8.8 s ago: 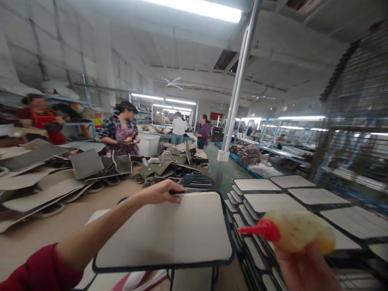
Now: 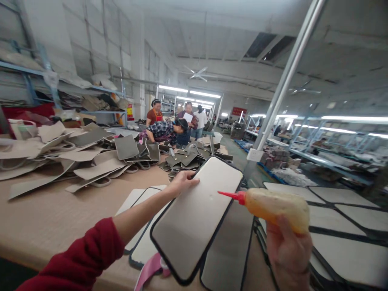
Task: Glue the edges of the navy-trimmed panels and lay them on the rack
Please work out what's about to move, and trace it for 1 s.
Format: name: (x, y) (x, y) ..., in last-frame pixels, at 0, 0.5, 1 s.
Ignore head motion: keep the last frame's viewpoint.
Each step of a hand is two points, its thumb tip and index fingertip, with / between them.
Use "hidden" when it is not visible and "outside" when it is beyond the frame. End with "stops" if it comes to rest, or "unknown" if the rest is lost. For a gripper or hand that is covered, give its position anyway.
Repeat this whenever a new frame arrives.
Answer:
glue squeeze bottle with red nozzle: (273, 208) (250, 242) (270, 235)
navy-trimmed cream panel: (197, 217) (204, 221) (214, 228)
left hand: (204, 181)/(202, 180) (208, 193)/(215, 187) (224, 197)/(230, 191)
right hand: (280, 211)/(285, 199) (261, 249)/(272, 235) (275, 242)/(292, 230)

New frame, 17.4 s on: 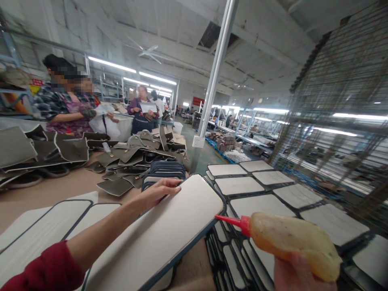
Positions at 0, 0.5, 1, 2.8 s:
glue squeeze bottle with red nozzle: (288, 241) (279, 237) (279, 239) hidden
navy-trimmed cream panel: (156, 241) (158, 242) (160, 244) (193, 232)
left hand: (184, 191)/(190, 188) (184, 189)/(189, 187) (186, 186)/(190, 186) (209, 177)/(205, 180)
right hand: (291, 242)/(302, 236) (283, 238)/(292, 240) (281, 241)/(291, 223) unknown

